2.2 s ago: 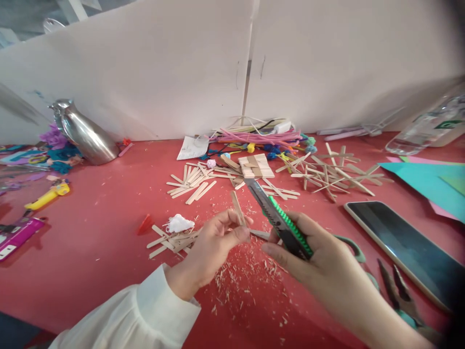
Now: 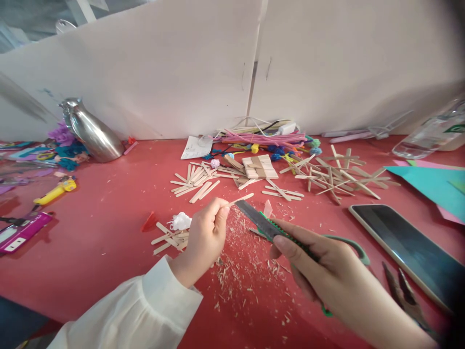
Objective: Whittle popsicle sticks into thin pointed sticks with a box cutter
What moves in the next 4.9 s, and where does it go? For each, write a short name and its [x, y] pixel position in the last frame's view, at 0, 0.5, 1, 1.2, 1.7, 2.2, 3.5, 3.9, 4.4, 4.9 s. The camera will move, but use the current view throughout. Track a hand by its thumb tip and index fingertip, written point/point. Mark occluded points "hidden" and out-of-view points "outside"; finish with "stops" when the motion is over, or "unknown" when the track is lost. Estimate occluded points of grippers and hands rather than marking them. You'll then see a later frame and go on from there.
green and black box cutter: [278, 236] [283, 232] [280, 236] [279, 237] [279, 235] [277, 237] [303, 204] [296, 208] [283, 234] [283, 233]
whittled wooden popsicle stick: [235, 202] [234, 200] [235, 204] [235, 204] [234, 201] [236, 203] [255, 217] [270, 242] [236, 199] [237, 200]
left hand: [228, 207]/[227, 219] [227, 205]/[225, 219] [229, 208]/[227, 220] [229, 208]/[229, 219] [227, 205]/[225, 218] [231, 208]/[230, 219] [245, 218]/[242, 236] [259, 241]/[254, 261] [234, 207]/[232, 221] [233, 209]/[237, 214]
right hand: [275, 235]/[274, 256] [279, 238]/[266, 223] [277, 242]/[267, 235] [277, 234]/[278, 261] [278, 236]/[275, 248] [280, 243]/[266, 221] [287, 218]/[296, 229] [284, 220]/[293, 233] [280, 241]/[268, 218] [283, 240]/[267, 217]

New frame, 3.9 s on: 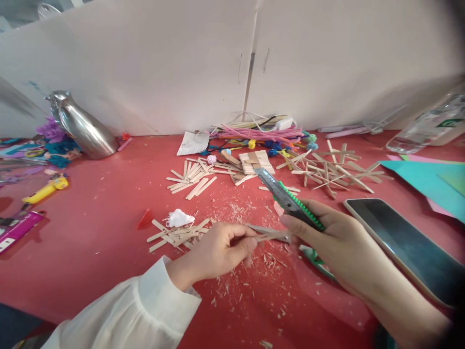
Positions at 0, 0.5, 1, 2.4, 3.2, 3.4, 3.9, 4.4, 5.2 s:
green and black box cutter: [292, 204] [279, 229] [279, 228] [279, 230] stops
whittled wooden popsicle stick: [266, 238] [232, 196] [233, 197] [234, 201] [235, 203] [234, 203] [235, 203] [234, 199] [235, 203]
left hand: [255, 236]/[250, 257] [230, 203]/[228, 218] [229, 206]/[233, 210] [230, 206]/[231, 217] [230, 208]/[231, 219] [230, 208]/[230, 219] [229, 208]/[231, 217] [230, 205]/[224, 221] [232, 209]/[222, 223]
right hand: [280, 215]/[289, 228] [276, 236]/[264, 213] [279, 235]/[263, 212] [275, 237]/[260, 216] [273, 238]/[259, 221] [272, 235]/[257, 220] [271, 232]/[255, 220] [273, 235]/[259, 217] [284, 234]/[268, 214]

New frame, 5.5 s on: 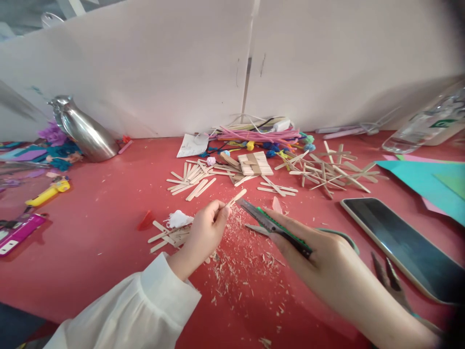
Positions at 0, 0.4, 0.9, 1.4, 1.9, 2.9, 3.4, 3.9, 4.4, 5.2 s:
green and black box cutter: [276, 229] [278, 228] [275, 228] [269, 235] [278, 231] [292, 204] [284, 208] [274, 228] stops
whittled wooden popsicle stick: [232, 202] [233, 201] [236, 199] [234, 201] [231, 198] [252, 215] [251, 218] [232, 197] stops
left hand: [230, 207]/[222, 222] [230, 206]/[226, 221] [233, 209]/[233, 225] [235, 209]/[237, 226] [230, 206]/[232, 222] [244, 218]/[247, 234] [247, 224]/[242, 236] [228, 206]/[231, 215] [232, 208]/[233, 215] [232, 207]/[234, 224]
right hand: [278, 235]/[260, 214] [277, 234]/[263, 213] [273, 235]/[259, 216] [274, 241]/[255, 218] [282, 237]/[266, 212] [282, 210]/[295, 230] [275, 220]/[281, 225] [272, 236]/[259, 216] [271, 237]/[259, 222] [271, 237]/[259, 223]

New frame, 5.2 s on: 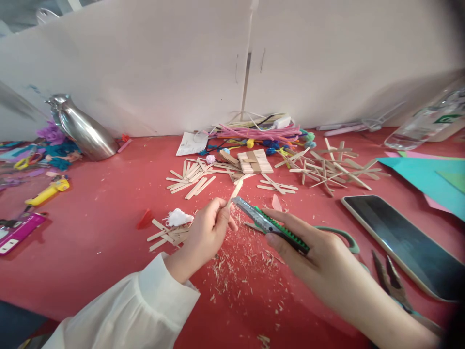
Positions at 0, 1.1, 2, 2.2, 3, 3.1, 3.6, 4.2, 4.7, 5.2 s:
left hand: [231, 205]/[233, 222] [235, 209]/[236, 221] [235, 210]/[238, 226] [235, 211]/[237, 227] [234, 209]/[233, 228] [235, 210]/[234, 229] [235, 213]/[234, 232] [233, 213]/[232, 231] [231, 213]/[231, 232] [233, 214]/[228, 232]
right hand: [269, 235]/[258, 221] [271, 237]/[253, 214] [271, 241]/[253, 224] [275, 243]/[254, 218] [272, 238]/[257, 215] [272, 239]/[256, 217] [274, 241]/[254, 222] [272, 237]/[256, 218] [268, 241]/[251, 220] [281, 242]/[261, 220]

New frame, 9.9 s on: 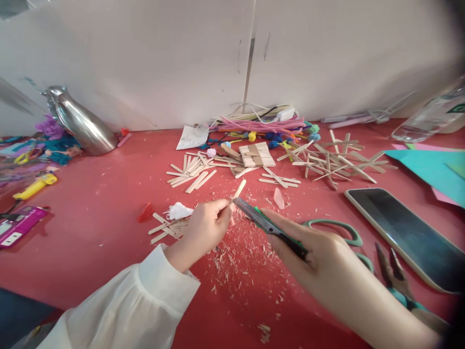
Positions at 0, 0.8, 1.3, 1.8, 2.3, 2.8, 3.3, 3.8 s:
green and black box cutter: [272, 228] [276, 225] [271, 230] [280, 212] [280, 221] [276, 223] [279, 221] [270, 225]
right hand: [274, 235]/[255, 215] [272, 232]/[257, 209] [280, 234]/[259, 213] [295, 231]/[273, 205] [279, 229]/[263, 203] [273, 230]/[261, 208] [274, 232]/[260, 207] [282, 232]/[264, 211]

